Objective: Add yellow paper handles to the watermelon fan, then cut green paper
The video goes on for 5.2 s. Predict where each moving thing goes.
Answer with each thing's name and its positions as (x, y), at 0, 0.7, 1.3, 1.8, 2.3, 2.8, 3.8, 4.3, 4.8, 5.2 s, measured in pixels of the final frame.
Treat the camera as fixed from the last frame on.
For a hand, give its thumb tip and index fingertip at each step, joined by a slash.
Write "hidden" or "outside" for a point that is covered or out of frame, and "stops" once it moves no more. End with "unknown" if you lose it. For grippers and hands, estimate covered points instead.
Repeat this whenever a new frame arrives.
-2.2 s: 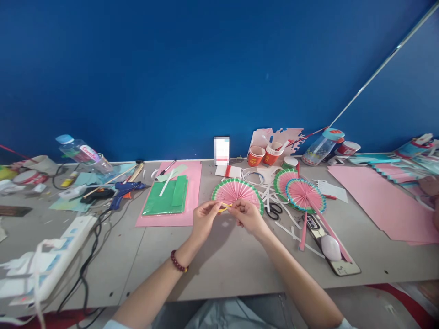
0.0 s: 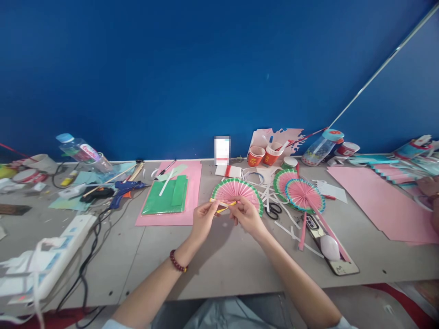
yellow paper handle strip: (226, 206) (224, 211) (229, 219) (223, 210) (225, 212) (224, 216) (230, 205) stops
left hand: (219, 202)/(225, 205) (217, 198)/(220, 205) (222, 203)/(221, 214) (216, 198)/(218, 210) (223, 205)/(220, 212) (212, 196)/(214, 206) (229, 210)/(230, 210) (225, 207)/(227, 204) (228, 209)/(230, 208) (229, 210)/(231, 210)
right hand: (230, 206)/(229, 203) (233, 204)/(229, 208) (223, 210)/(225, 217) (224, 209)/(227, 217) (224, 208)/(224, 218) (221, 215)/(218, 217) (232, 203)/(232, 204) (234, 205)/(230, 203) (233, 209)/(225, 206) (235, 206)/(229, 206)

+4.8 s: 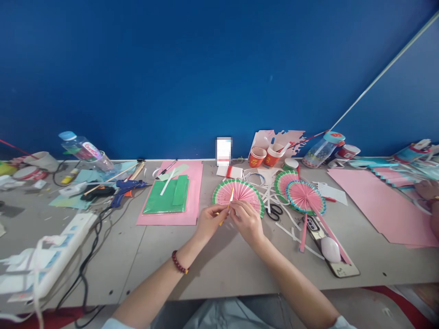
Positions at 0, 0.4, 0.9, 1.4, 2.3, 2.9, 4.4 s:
pink and green watermelon paper fan: (239, 194) (239, 194) (239, 194) (239, 194) (239, 194) (239, 194) (241, 210)
yellow paper handle strip: (228, 207) (230, 206) (228, 205) (229, 207) (226, 201) (228, 200) (220, 209)
left hand: (230, 209)/(231, 208) (231, 210)/(232, 210) (229, 210)/(231, 209) (230, 211)/(232, 211) (224, 206)/(225, 204) (229, 209)/(226, 209) (210, 212)/(214, 216)
right hand: (234, 210)/(227, 207) (237, 206)/(230, 207) (233, 209)/(227, 206) (235, 209)/(232, 210) (272, 187)/(272, 189) (280, 184)/(278, 190) (243, 207)/(241, 206)

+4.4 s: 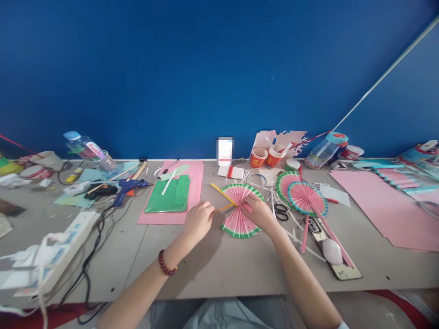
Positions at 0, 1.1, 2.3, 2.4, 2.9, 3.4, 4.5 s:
yellow paper handle strip: (221, 209) (223, 215) (223, 218) (223, 218) (223, 220) (224, 219) (216, 212)
left hand: (211, 212)/(215, 216) (215, 218)/(221, 218) (217, 222)/(223, 223) (217, 222)/(223, 223) (224, 224)/(223, 224) (222, 223)/(223, 224) (216, 214)/(219, 212)
right hand: (244, 207)/(242, 206) (241, 206)/(234, 202) (239, 207)/(235, 206) (239, 207)/(235, 206) (239, 207)/(236, 207) (240, 209)/(234, 206) (247, 199)/(244, 197)

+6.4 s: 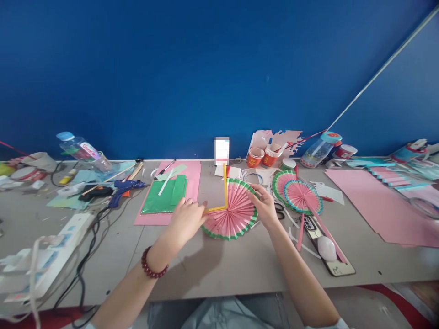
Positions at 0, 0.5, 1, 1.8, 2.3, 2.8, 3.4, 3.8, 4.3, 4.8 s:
left hand: (212, 213)/(211, 208) (223, 210)/(225, 211) (223, 209)/(223, 209) (224, 215)/(223, 214) (221, 214)/(228, 211) (219, 214)/(228, 209) (216, 208)/(226, 206) (215, 211)/(226, 207) (217, 209)/(224, 208) (210, 209)/(219, 208)

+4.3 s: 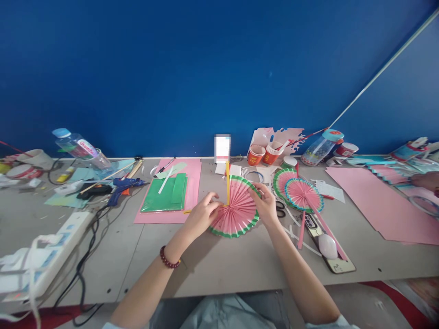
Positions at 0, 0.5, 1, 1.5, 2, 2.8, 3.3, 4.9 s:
pink and green watermelon paper fan: (236, 208) (236, 209) (236, 210) (240, 204) (239, 203) (244, 211) (242, 226) (215, 196)
yellow paper handle strip: (209, 208) (206, 207) (204, 213) (212, 202) (215, 199) (220, 212) (212, 242) (207, 236)
left hand: (217, 208)/(225, 206) (210, 207)/(220, 206) (221, 210)/(225, 210) (216, 205)/(224, 198) (209, 200)/(215, 202) (219, 215)/(224, 215) (226, 225)/(234, 225) unknown
right hand: (250, 190)/(250, 185) (250, 190)/(250, 185) (248, 190)/(248, 186) (254, 187)/(255, 183) (256, 187)/(257, 182) (257, 187)/(256, 182) (247, 194)/(245, 190) (229, 206)/(228, 206)

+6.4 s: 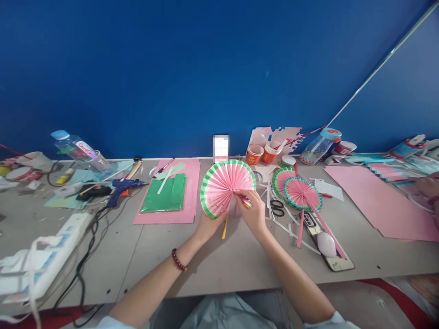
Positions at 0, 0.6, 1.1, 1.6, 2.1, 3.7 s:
pink and green watermelon paper fan: (226, 186) (215, 177) (216, 178) (215, 178) (215, 180) (238, 216)
yellow paper handle strip: (226, 225) (218, 206) (217, 206) (216, 207) (217, 208) hidden
left hand: (228, 210)/(224, 199) (216, 200)/(210, 188) (216, 200)/(211, 191) (216, 199)/(211, 192) (216, 200)/(211, 193) (211, 207)/(218, 198)
right hand: (240, 196)/(236, 194) (246, 189)/(244, 188) (241, 193)/(243, 197) (236, 197)/(240, 202) (230, 204)/(235, 206) (254, 187)/(250, 182)

